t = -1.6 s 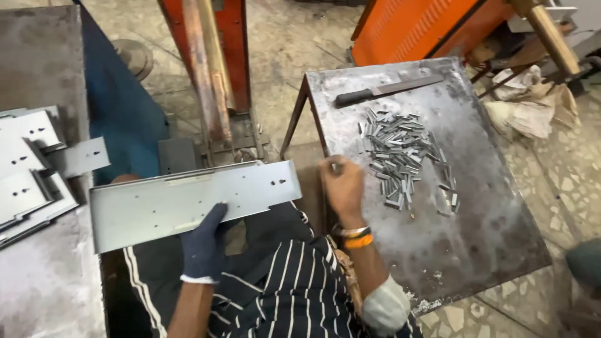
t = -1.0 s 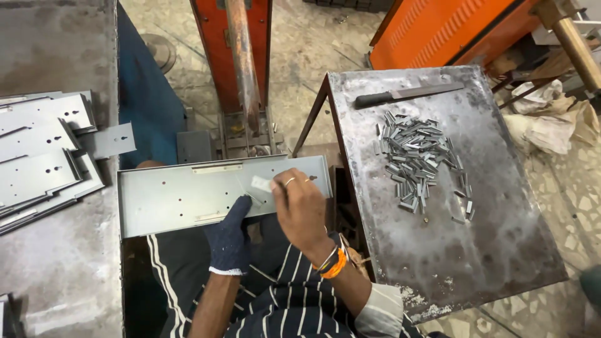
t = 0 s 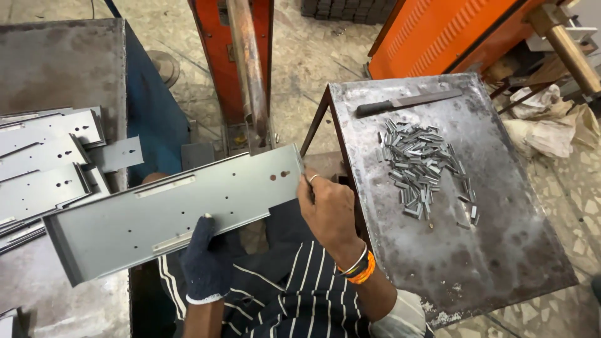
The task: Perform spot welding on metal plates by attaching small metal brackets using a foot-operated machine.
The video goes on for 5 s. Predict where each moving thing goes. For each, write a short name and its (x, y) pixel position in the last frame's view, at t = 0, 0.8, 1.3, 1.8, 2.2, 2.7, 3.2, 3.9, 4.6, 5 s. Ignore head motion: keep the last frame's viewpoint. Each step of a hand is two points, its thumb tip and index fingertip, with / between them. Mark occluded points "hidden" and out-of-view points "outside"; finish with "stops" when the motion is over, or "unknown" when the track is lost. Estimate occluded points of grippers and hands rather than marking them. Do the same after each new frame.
grey flanged metal plate: (178, 212) (149, 191) (138, 169) (141, 171) (76, 312) outside stops
grey flanged metal plate: (39, 192) (39, 192) (39, 192) (39, 192) (39, 192) (39, 192) (39, 192) outside (17, 237) outside
thin flat metal strip tool: (298, 183) (284, 170) (248, 200) (214, 230) (184, 255) (181, 252) (184, 242) (190, 237) (194, 233) (235, 199)
small metal bracket: (300, 161) (280, 154) (271, 154) (276, 145) hidden hidden hidden hidden hidden hidden
left hand: (226, 235)/(210, 218) (207, 196)/(211, 184) (204, 174)/(212, 164) (203, 178)/(207, 167) (140, 263)/(124, 258) (139, 287)/(135, 286) (86, 218)/(78, 220) (74, 225)/(81, 238) (91, 249)/(86, 245) (69, 211)/(66, 205)
right hand: (301, 178)/(301, 176) (276, 168)/(284, 170) (270, 160)/(275, 139) (276, 159)/(286, 171) (200, 258)/(205, 255) (192, 260)/(193, 257) (196, 247)/(202, 248) (201, 239)/(212, 245) (207, 237)/(210, 240) (249, 200)/(246, 201)

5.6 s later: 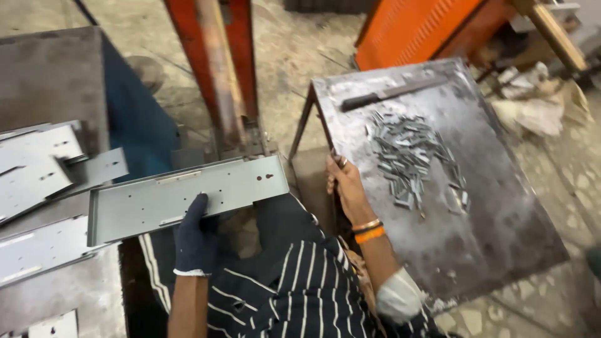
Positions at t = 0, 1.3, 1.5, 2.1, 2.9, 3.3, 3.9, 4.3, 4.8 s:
grey flanged metal plate: (188, 199) (236, 204) (235, 206) (237, 204) (221, 204) (218, 208) (216, 213) (215, 214) (198, 220)
thin flat metal strip tool: (334, 158) hidden hidden (384, 162) (292, 177) (282, 177) (254, 197) hidden hidden
small metal bracket: hidden hidden hidden hidden (280, 187) (267, 197) (253, 202) (256, 202) (301, 168)
left hand: (203, 213)/(204, 197) (252, 238)/(248, 208) (245, 241)/(248, 208) (252, 236)/(250, 206) (254, 210)/(250, 200) (250, 231)/(252, 211) (246, 214)/(244, 203) (250, 225)/(252, 211) (243, 236)/(239, 217)
right hand: (329, 163)/(331, 168) (362, 168)/(363, 161) (361, 162)/(366, 157) (371, 160)/(384, 158) (273, 197)/(293, 183) (283, 183)/(283, 177) (266, 202)/(264, 192) (270, 207)/(265, 196) (306, 174)/(314, 167)

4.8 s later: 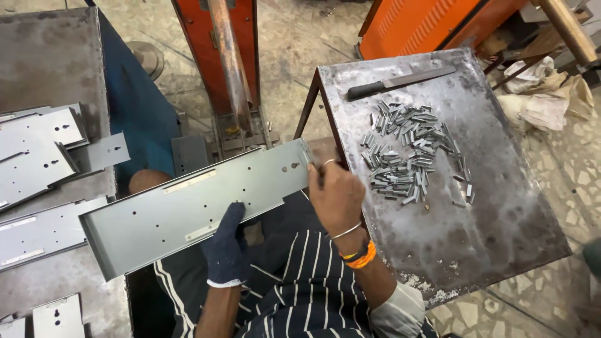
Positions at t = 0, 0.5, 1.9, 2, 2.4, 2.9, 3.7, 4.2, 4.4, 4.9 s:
grey flanged metal plate: (199, 207) (164, 217) (97, 169) (93, 165) (78, 176) outside outside outside outside hidden
grey flanged metal plate: (42, 233) (42, 233) (42, 233) (42, 233) (42, 233) (42, 233) (42, 233) outside outside (145, 203)
thin flat metal strip tool: hidden hidden hidden hidden hidden (172, 253) (177, 244) (206, 208) (231, 190) hidden
small metal bracket: (306, 159) (289, 156) (255, 140) (254, 139) (254, 137) hidden hidden hidden hidden hidden
left hand: (243, 225)/(241, 205) (218, 234)/(215, 214) (184, 172)/(193, 161) (181, 170)/(191, 159) (179, 173)/(182, 160) (116, 280)/(106, 275) (71, 247)/(79, 251) (47, 246)/(40, 252) (58, 251)/(50, 251) (155, 217)/(159, 209)
right hand: (310, 165)/(319, 159) (291, 167)/(295, 157) (253, 148)/(257, 126) (254, 150)/(261, 138) (253, 153)/(259, 151) (187, 262)/(206, 260) (186, 256)/(201, 254) (213, 219)/(225, 219) (242, 201)/(247, 201) (354, 181)/(357, 180)

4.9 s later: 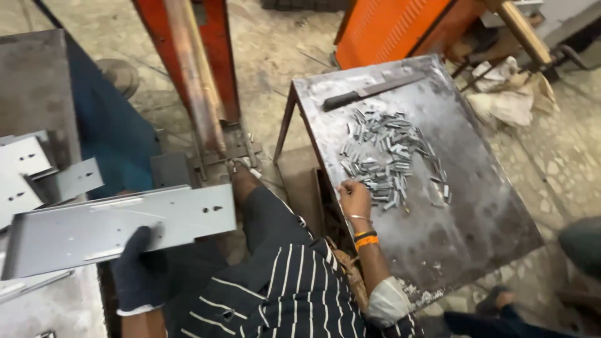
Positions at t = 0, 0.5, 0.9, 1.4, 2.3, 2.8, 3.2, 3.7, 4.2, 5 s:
grey flanged metal plate: (122, 228) (221, 207) (191, 220) (206, 220) (216, 213) (216, 215) (217, 216) (208, 219) (173, 230) (100, 262)
left hand: (138, 238)/(142, 229) (182, 237)/(189, 225) (172, 242)/(175, 230) (178, 234)/(181, 226) (182, 231)/(184, 223) (184, 234)/(185, 223) (184, 234)/(186, 223) (183, 237)/(187, 226) (191, 233)/(197, 224) (189, 248)/(189, 233)
right hand: (338, 186)/(341, 186) (355, 179)/(356, 177) (351, 169)/(353, 167) (348, 172)/(353, 171) (338, 168)/(348, 168) (340, 167)/(346, 166) (343, 157)/(348, 158) (340, 163)/(343, 163) (315, 168)/(319, 166) (257, 187)/(260, 173)

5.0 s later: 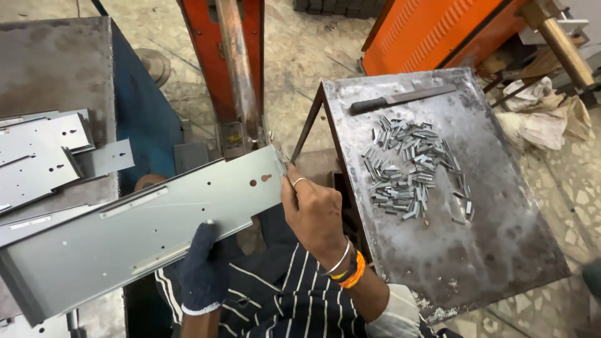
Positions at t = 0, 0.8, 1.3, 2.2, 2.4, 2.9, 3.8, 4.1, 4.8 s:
grey flanged metal plate: (146, 230) (82, 214) (71, 196) outside outside outside outside stops
grey flanged metal plate: (33, 225) (33, 225) (33, 225) (33, 225) (33, 225) (33, 225) outside outside outside
thin flat metal strip tool: hidden hidden hidden hidden (170, 274) (159, 294) (184, 257) (183, 257) (190, 252)
small metal bracket: (281, 157) (262, 157) (265, 151) hidden hidden hidden hidden hidden hidden
left hand: (207, 233)/(207, 219) (197, 216)/(201, 200) (185, 185)/(191, 174) (153, 226)/(145, 214) (120, 272)/(105, 270) outside (84, 233)/(89, 246) (76, 241)/(82, 254) (34, 215)/(34, 234)
right hand: (282, 179)/(285, 166) (260, 169)/(269, 169) (263, 166)/(268, 149) (221, 206)/(238, 209) (187, 286)/(205, 282) (172, 305)/(193, 300) (194, 269)/(210, 267) (193, 269)/(209, 268) (200, 262)/(217, 264)

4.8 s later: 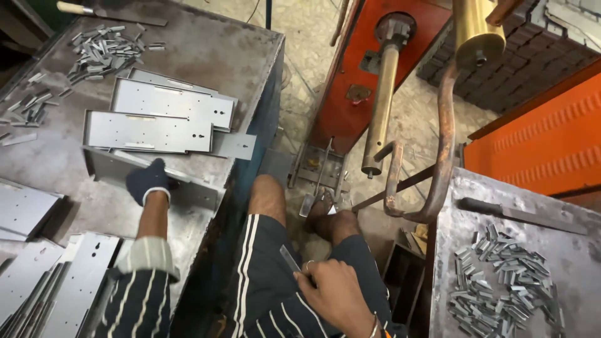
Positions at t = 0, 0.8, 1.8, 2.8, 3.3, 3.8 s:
grey flanged metal plate: (153, 179) (222, 214) (394, 249) (437, 264) (427, 265) (423, 271)
thin flat metal strip tool: (290, 260) (314, 237) (457, 248) (390, 254) hidden hidden
small metal bracket: hidden hidden hidden (378, 250) (375, 246) (440, 245)
left hand: (162, 161)/(154, 175) (189, 201)/(190, 182) (288, 244)/(291, 228) (349, 248)/(346, 236) (338, 254)/(341, 243) (328, 257)/(332, 242)
right hand: (297, 273)/(307, 281) (322, 252)/(327, 261) (450, 246)/(454, 249) (383, 256)/(387, 247) (382, 261)/(383, 250) (439, 256)/(453, 257)

